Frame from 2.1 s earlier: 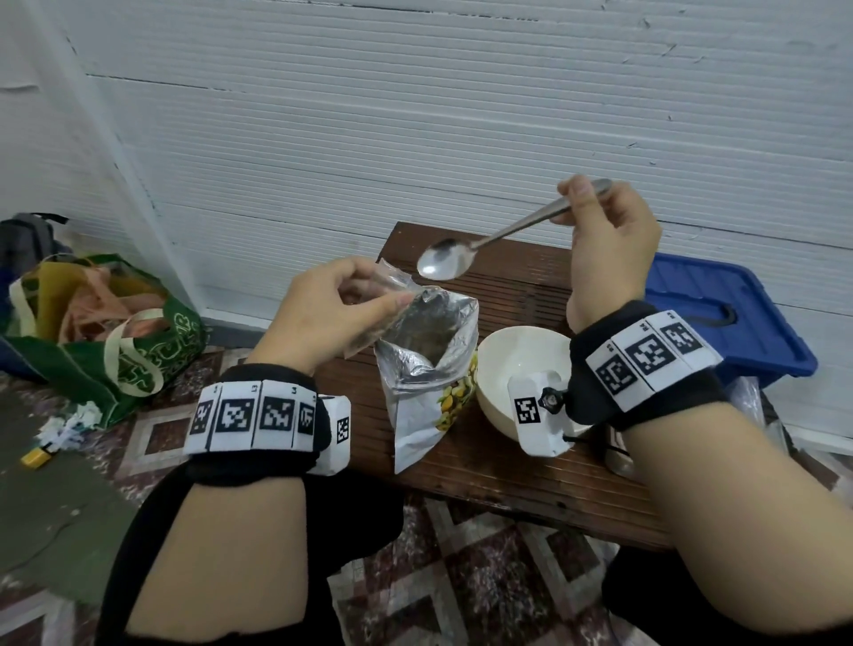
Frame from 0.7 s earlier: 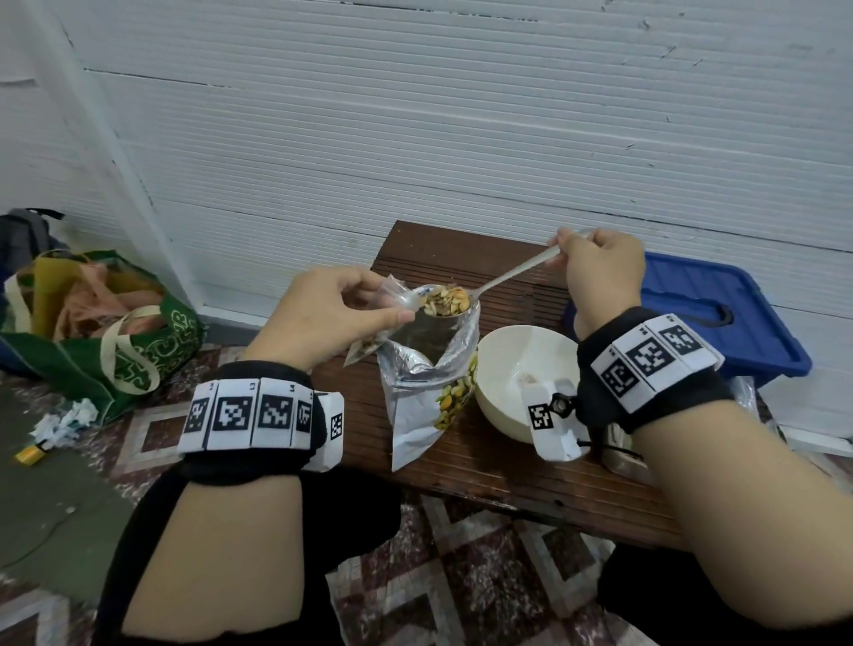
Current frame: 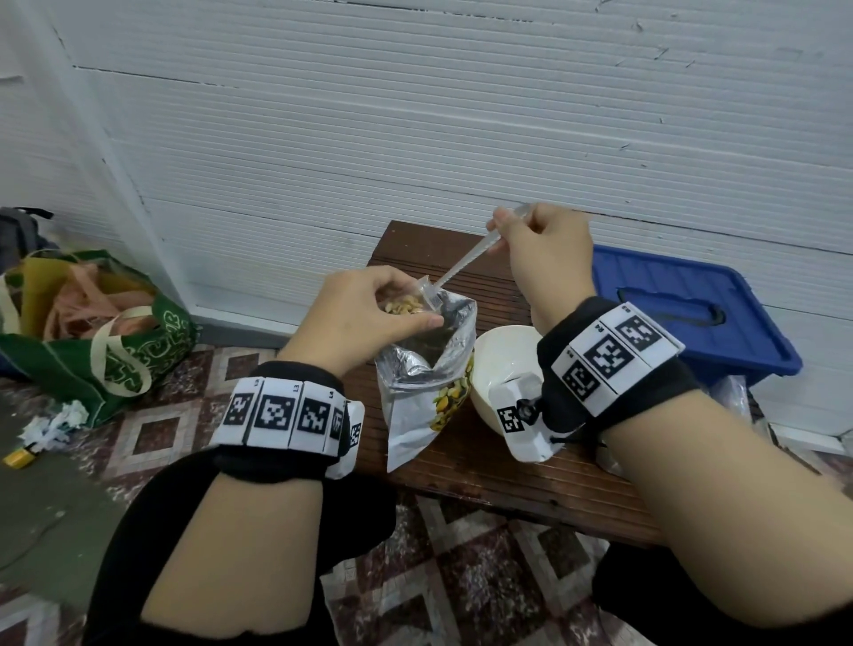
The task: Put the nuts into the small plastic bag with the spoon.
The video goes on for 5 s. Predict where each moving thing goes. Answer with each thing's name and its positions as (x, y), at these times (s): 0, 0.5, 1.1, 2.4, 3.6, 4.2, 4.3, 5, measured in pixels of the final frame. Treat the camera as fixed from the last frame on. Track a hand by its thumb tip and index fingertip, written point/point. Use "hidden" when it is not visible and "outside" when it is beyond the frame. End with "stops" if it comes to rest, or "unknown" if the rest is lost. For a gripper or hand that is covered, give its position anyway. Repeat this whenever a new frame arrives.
metal spoon: (462, 262) (502, 227) (431, 306) (483, 263) (470, 287) (464, 291) stops
small clear plastic bag: (404, 306) (382, 297) (379, 315) (398, 305) (398, 278) (528, 312) (558, 337) (604, 407)
left hand: (445, 322)/(425, 298) (415, 291)/(394, 286) (420, 309)/(401, 300) (433, 322)/(417, 298) (428, 267)/(417, 244) (561, 318)/(548, 272) (594, 347)/(581, 295) (623, 440)/(605, 370)
right hand: (501, 211)/(491, 243) (572, 175)/(558, 191) (433, 316)/(455, 338) (534, 212)/(520, 234) (460, 289)/(464, 306) (568, 282)/(562, 324) (598, 309)/(596, 346) (636, 359)/(631, 397)

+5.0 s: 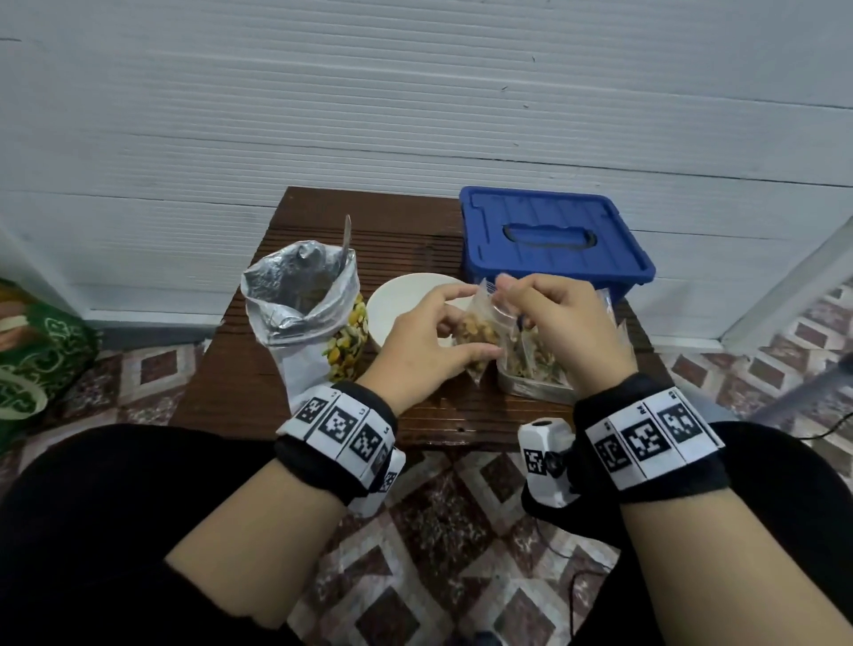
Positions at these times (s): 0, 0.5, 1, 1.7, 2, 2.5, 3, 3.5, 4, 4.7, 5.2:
small clear plastic bag: (477, 329) (557, 291) (623, 285) (583, 308) (577, 309) hidden hidden hidden hidden hidden hidden
small clear plastic bag: hidden hidden hidden hidden hidden hidden hidden hidden (425, 318) (448, 302) (441, 310)
left hand: (500, 357)/(480, 296) (483, 326)/(461, 289) (466, 325)/(455, 299) (465, 326)/(456, 302) (459, 323)/(450, 298) (429, 337)/(429, 301) (384, 263)/(381, 229) (386, 264)/(384, 229) (409, 278)/(403, 239) (453, 324)/(437, 273) (465, 334)/(449, 284)
right hand: (495, 278)/(493, 313) (574, 265)/(575, 290) (649, 251)/(641, 271) (589, 288)/(588, 306) (581, 286)/(586, 295) (487, 288)/(491, 280) (417, 357)/(412, 324) (418, 351)/(414, 342) (426, 304)/(419, 313) (462, 297)/(451, 303) (442, 312)/(423, 319)

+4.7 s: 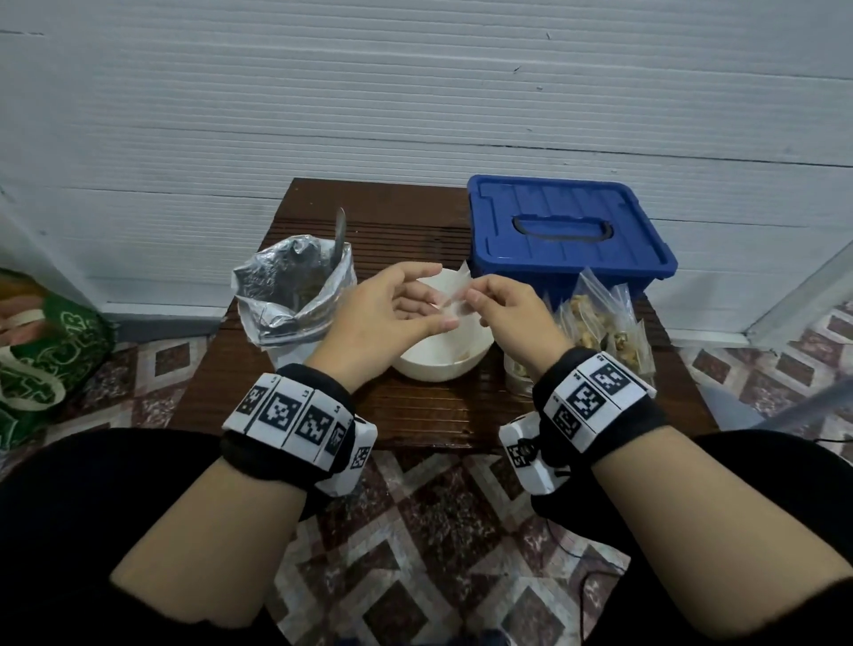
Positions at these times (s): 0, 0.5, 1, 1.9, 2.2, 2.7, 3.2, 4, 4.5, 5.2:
metal spoon: (337, 241) (337, 241) (337, 241) hidden hidden (319, 254) (354, 256) (346, 220) (348, 173) (324, 260)
small clear plastic bag: (450, 301) (443, 310) (427, 312) (365, 234) (253, 225) (247, 241) (231, 232) (265, 265) (246, 244) (239, 248)
left hand: (456, 325)/(439, 271) (467, 337)/(452, 283) (466, 348)/(444, 283) (410, 257)/(382, 210) (305, 243)/(268, 212) (293, 250)/(261, 227) (276, 239)/(248, 215) (307, 287)/(289, 253) (282, 250)/(260, 241) (270, 247)/(253, 244)
right hand: (467, 295)/(454, 302) (445, 312)/(425, 319) (445, 301)/(454, 321) (447, 232)/(428, 256) (328, 224)/(341, 224) (313, 263)/(333, 277) (385, 199)/(377, 231) (377, 162)/(369, 197) (390, 100)/(377, 116) (302, 264)/(317, 280)

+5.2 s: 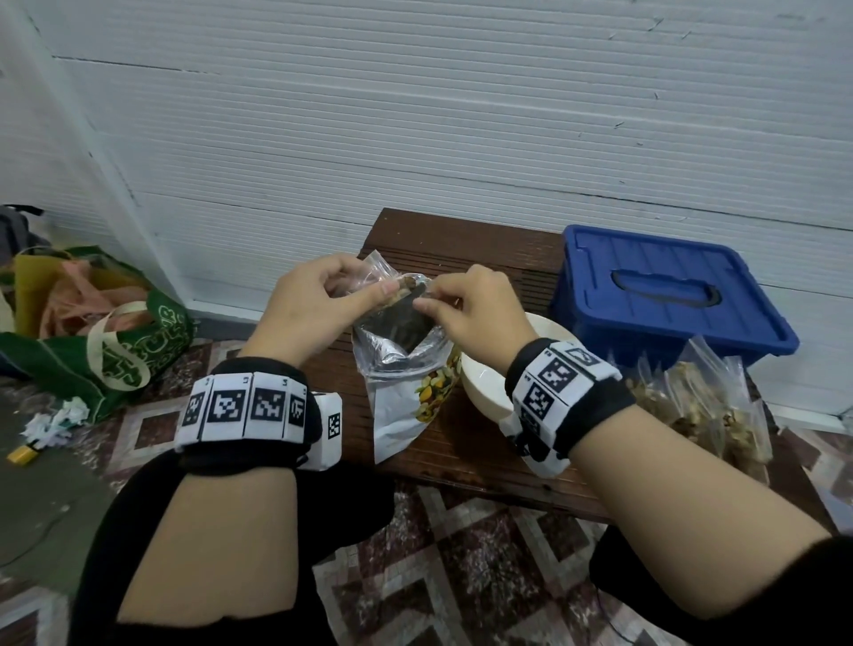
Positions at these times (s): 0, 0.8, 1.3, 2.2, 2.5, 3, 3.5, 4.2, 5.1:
metal spoon: (429, 296) (456, 292) (489, 252) (451, 239) (463, 207) (451, 285) (434, 302) (489, 266) (459, 264)
small clear plastic bag: (369, 281) (361, 277) (366, 290) (396, 288) (377, 273) (371, 282) (373, 286) (369, 278) (399, 301)
left hand: (399, 284)/(380, 278) (389, 285)/(371, 270) (400, 303)/(386, 284) (440, 301)/(417, 282) (409, 280)/(387, 274) (391, 281)/(377, 278) (394, 281)/(378, 278) (393, 283)/(377, 276) (436, 328)/(418, 289)
right hand: (417, 300)/(426, 316) (508, 242)/(497, 268) (547, 200)/(535, 219) (493, 185)/(479, 211) (535, 133)/(517, 147) (468, 231)/(463, 250) (428, 286)/(441, 308) (555, 214)/(546, 238) (509, 212)/(513, 242)

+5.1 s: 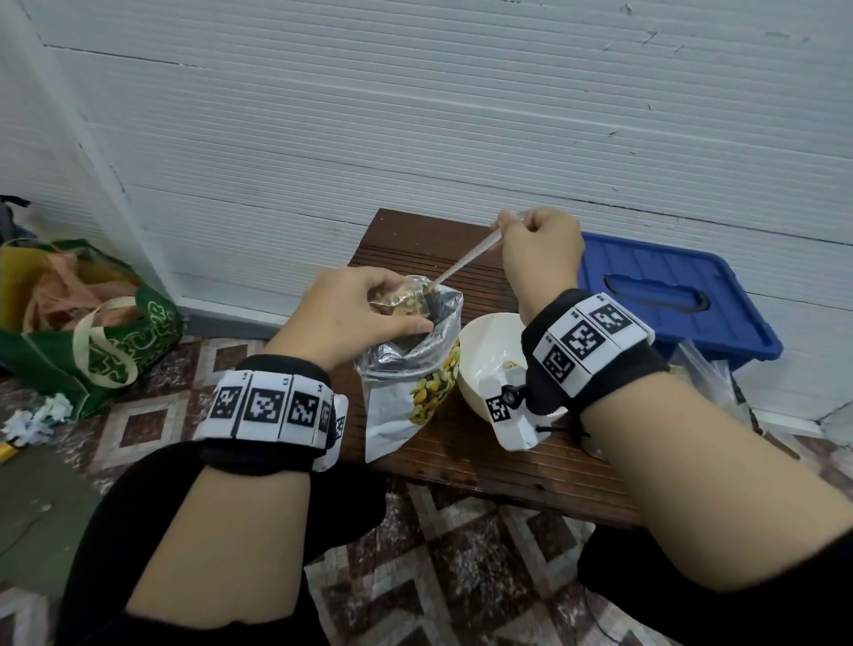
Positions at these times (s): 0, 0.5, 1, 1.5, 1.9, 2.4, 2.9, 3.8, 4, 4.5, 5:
metal spoon: (457, 265) (469, 223) (480, 261) (437, 293) (425, 295) (409, 296) stops
small clear plastic bag: (399, 300) (383, 279) (374, 269) (403, 276) (419, 280) (536, 314) (585, 373) (689, 356) (734, 365) (714, 351) (622, 381)
left hand: (434, 327)/(416, 288) (418, 295)/(394, 262) (403, 282)/(385, 260) (421, 268)/(412, 260) (444, 273)/(438, 250) (562, 321)/(556, 273) (592, 412)/(595, 347) (575, 372)/(561, 340) (566, 370)/(559, 346) (557, 372)/(553, 352) (550, 368)/(546, 348)
right hand: (508, 215)/(512, 244) (526, 160)/(512, 175) (544, 200)/(527, 221) (432, 287)/(435, 303) (473, 259)/(463, 276) (579, 278)/(565, 305) (606, 333)/(603, 356) (727, 324)/(722, 345) (785, 329)/(775, 351) (765, 320)/(751, 342) (647, 349)/(650, 358)

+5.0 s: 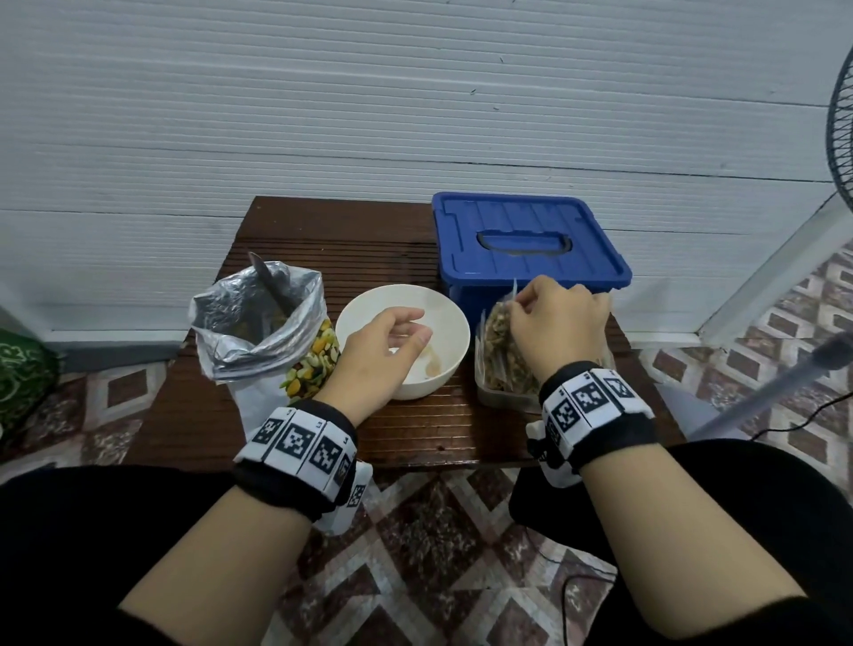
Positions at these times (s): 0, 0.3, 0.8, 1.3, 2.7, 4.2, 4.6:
small clear plastic bag: hidden hidden hidden hidden (418, 319) (402, 329) (412, 320)
left hand: (426, 331)/(423, 312) (422, 327)/(420, 307) (387, 312)/(390, 295) (378, 298)/(384, 283) (407, 315)/(404, 287) (427, 358)/(414, 303) (439, 355)/(420, 293)
right hand: (516, 295)/(522, 303) (516, 287)/(534, 289) (405, 358)/(408, 335) (428, 355)/(427, 345) (432, 305)/(429, 306) (416, 312)/(421, 329) (426, 307)/(434, 328)

